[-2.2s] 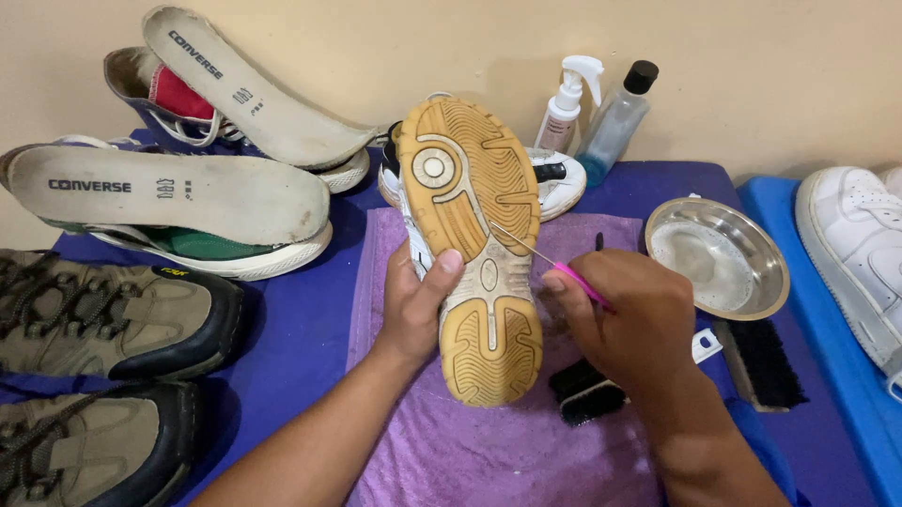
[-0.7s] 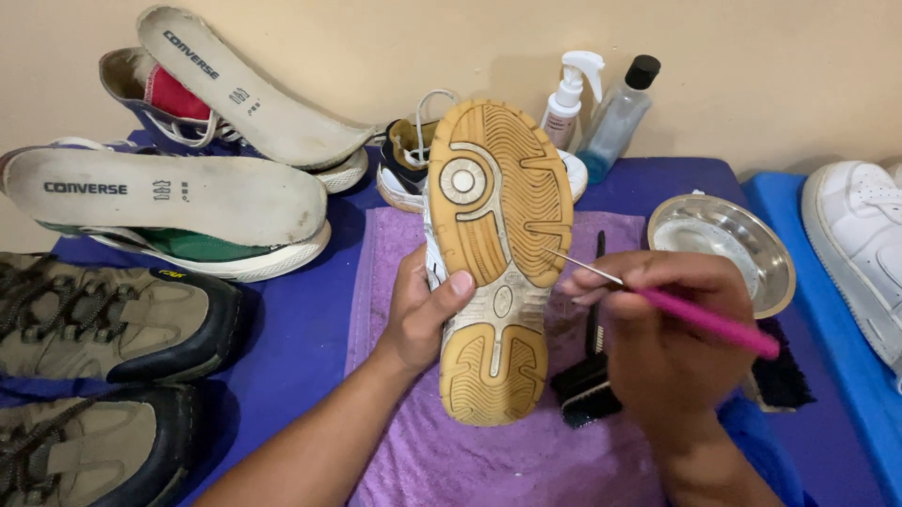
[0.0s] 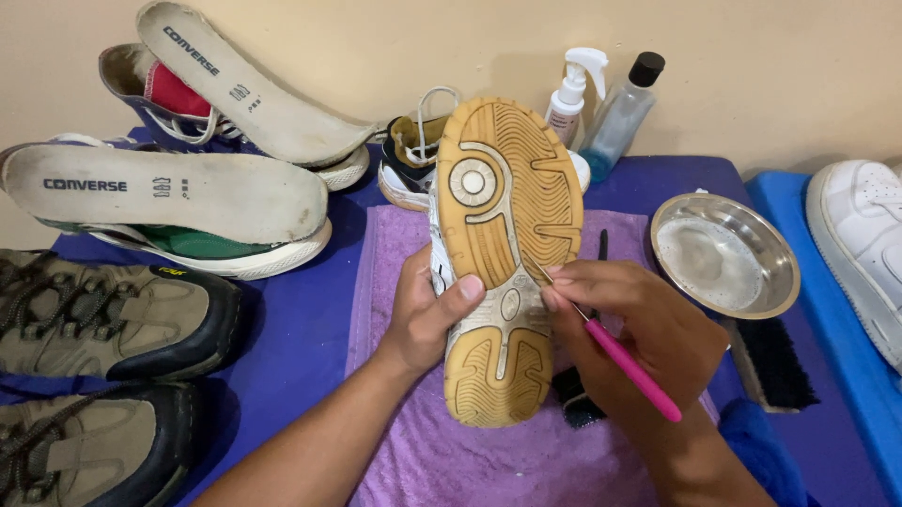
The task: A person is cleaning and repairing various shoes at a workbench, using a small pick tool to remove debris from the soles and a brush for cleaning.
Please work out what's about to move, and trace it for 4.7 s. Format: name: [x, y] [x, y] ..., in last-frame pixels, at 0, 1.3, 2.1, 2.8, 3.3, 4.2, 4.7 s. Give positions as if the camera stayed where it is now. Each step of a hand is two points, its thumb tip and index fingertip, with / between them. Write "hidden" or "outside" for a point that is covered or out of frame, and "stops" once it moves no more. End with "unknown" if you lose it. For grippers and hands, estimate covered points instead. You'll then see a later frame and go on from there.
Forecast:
white sneaker with tan rubber sole: [502, 262] [505, 263] [502, 263] [498, 263] [502, 264] [516, 276] [523, 286]
pink-handled metal pick: [606, 342] [602, 340] [691, 301] [585, 269] [616, 248] [610, 271] [616, 279]
left hand: [478, 281]/[502, 245] [481, 281]/[501, 247] [476, 278]/[497, 243] [476, 269]/[498, 240] [482, 271]/[501, 242] [493, 295]/[517, 265] [509, 314]/[526, 294]
right hand: [548, 289]/[560, 291] [550, 294]/[556, 294] [626, 242]/[636, 248] [574, 267]/[562, 252] [600, 229]/[571, 230] [581, 281]/[543, 240] [571, 300]/[542, 258]

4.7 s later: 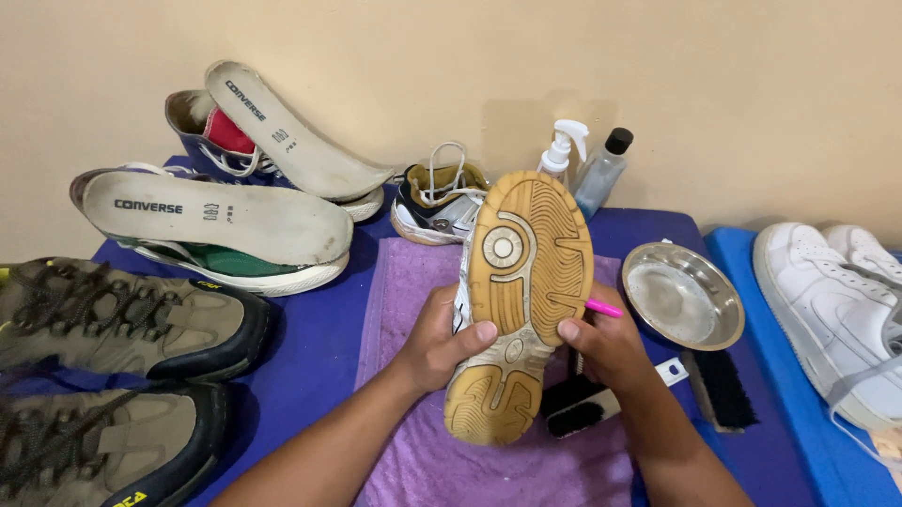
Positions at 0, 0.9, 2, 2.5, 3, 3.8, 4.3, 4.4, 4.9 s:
white sneaker with tan rubber sole: [519, 306] [512, 314] [469, 272] [472, 257] [484, 264] [450, 286] [497, 320] [507, 297] [480, 247]
pink-handled metal pick: [592, 304] [584, 323] [540, 312] [548, 307] [549, 310] [550, 313] [601, 334] [593, 333] [563, 329]
left hand: [509, 325]/[522, 311] [492, 332]/[498, 321] [456, 291]/[463, 275] [465, 310]/[483, 276] [484, 324]/[480, 268] [418, 267]/[449, 252] [442, 268]/[500, 278] [384, 217]/[477, 243] [485, 295]/[493, 264]
right hand: [556, 320]/[533, 286] [518, 368]/[526, 298] [499, 354]/[512, 271] [493, 371]/[516, 267] [503, 364]/[518, 270] [567, 351]/[536, 265] [585, 281]/[561, 267] [619, 269]/[591, 249] [557, 283]/[553, 249]

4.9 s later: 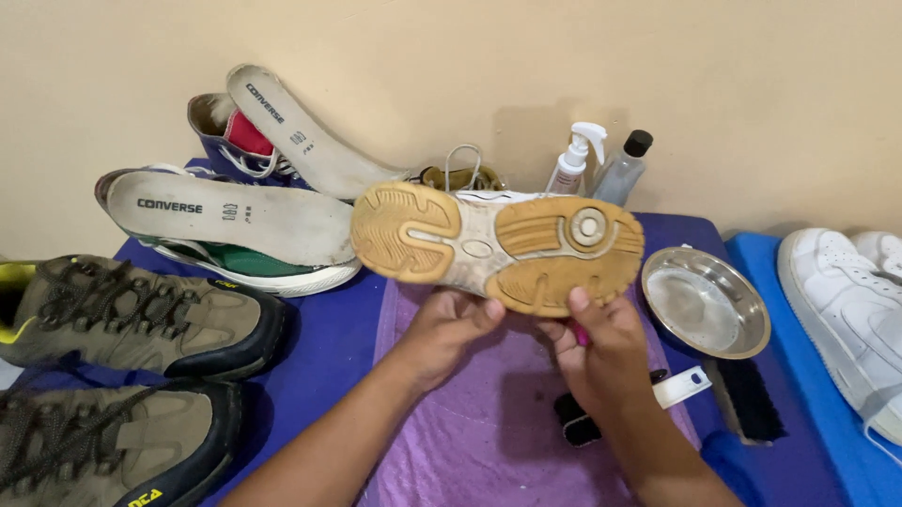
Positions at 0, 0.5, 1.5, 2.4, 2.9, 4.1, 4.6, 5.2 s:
white sneaker with tan rubber sole: [496, 249] [459, 239] [484, 258] [497, 266] stops
pink-handled metal pick: [581, 334] [580, 318] [580, 290] [539, 350] [526, 379] [512, 397] [545, 364] [539, 361]
left hand: [501, 298]/[509, 267] [441, 246]/[457, 224] [463, 240]/[489, 238] [486, 259]/[498, 255] stops
right hand: [575, 287]/[571, 253] [546, 308]/[551, 270] [556, 285]/[556, 283] [509, 356]/[500, 352] [500, 384]/[497, 386] [490, 397]/[486, 396] [515, 362]/[509, 362] [513, 357]/[503, 355]

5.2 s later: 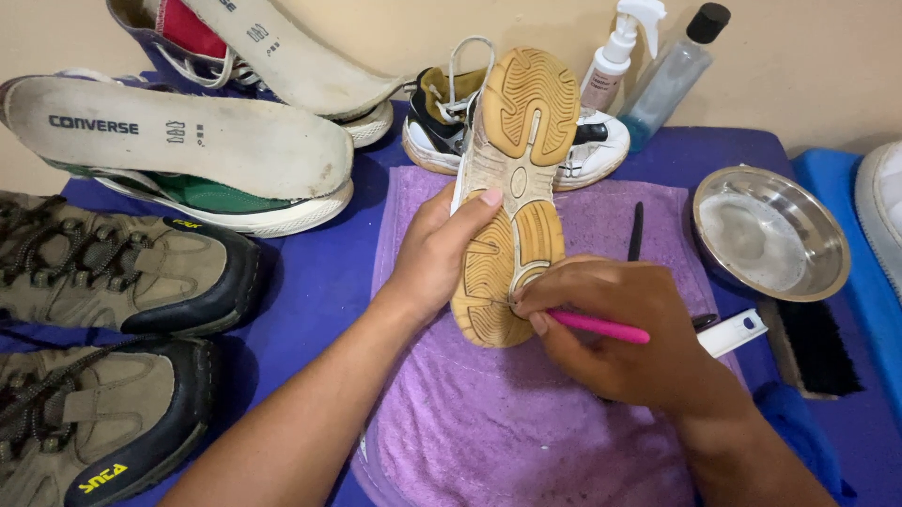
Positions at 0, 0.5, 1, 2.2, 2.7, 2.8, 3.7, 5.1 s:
pink-handled metal pick: [567, 318] [567, 321] [565, 323] [566, 330] [539, 370] [537, 370] [575, 359] [587, 277]
right hand: [533, 313]/[521, 311] [532, 316]/[522, 311] [537, 320]/[527, 314] [529, 323]/[514, 317] [514, 391]/[519, 392] [518, 389]/[516, 393] [571, 375]/[558, 408] [544, 300]/[549, 298]

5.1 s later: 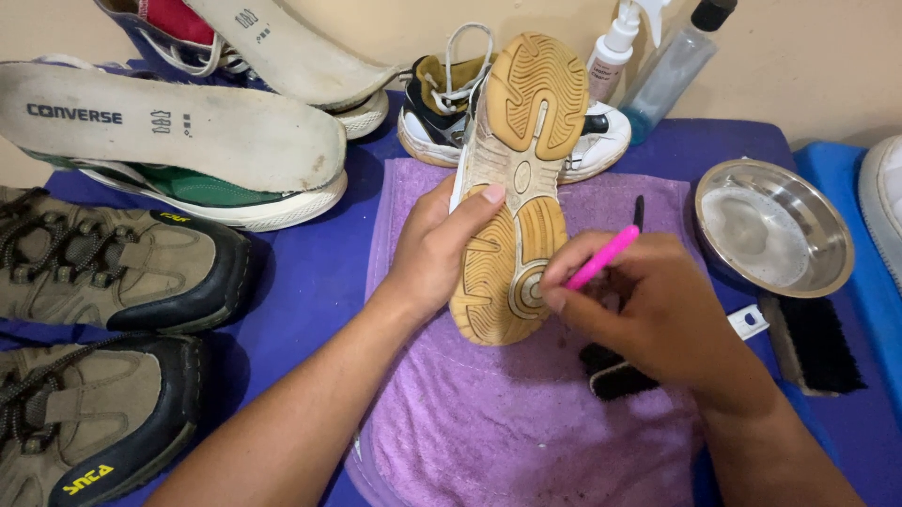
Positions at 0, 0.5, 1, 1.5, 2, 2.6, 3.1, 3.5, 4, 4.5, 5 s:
pink-handled metal pick: [586, 273] [583, 248] [585, 243] [582, 246] [586, 243] [589, 255] [574, 277] [588, 264] [587, 266] [590, 271] [604, 292]
right hand: [542, 296]/[548, 294] [549, 273]/[572, 247] [542, 265]/[582, 259] [547, 276]/[570, 240] [536, 262]/[586, 245] [536, 273]/[566, 262] [519, 305]/[547, 294] [539, 282]/[559, 277] [533, 287]/[558, 281] [536, 288]/[559, 281] [542, 298]/[562, 292]

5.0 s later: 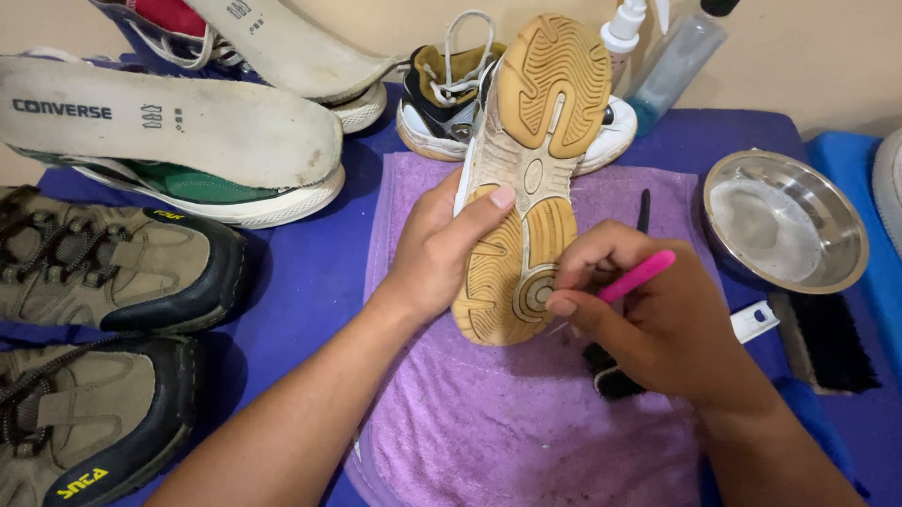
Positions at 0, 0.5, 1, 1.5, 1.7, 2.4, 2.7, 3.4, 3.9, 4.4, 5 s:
pink-handled metal pick: [612, 292] [599, 294] [597, 291] [593, 296] [586, 300] [594, 299] [625, 280] [586, 278] [580, 293] [575, 300] [575, 299]
right hand: [546, 298]/[568, 291] [536, 301]/[551, 293] [533, 295]/[549, 284] [531, 300]/[541, 299] [532, 299]/[535, 304] [533, 301]/[537, 295] [555, 287]/[563, 268] [549, 271]/[535, 269] [537, 292]/[530, 285] [534, 301]/[525, 294] [535, 301]/[524, 289]

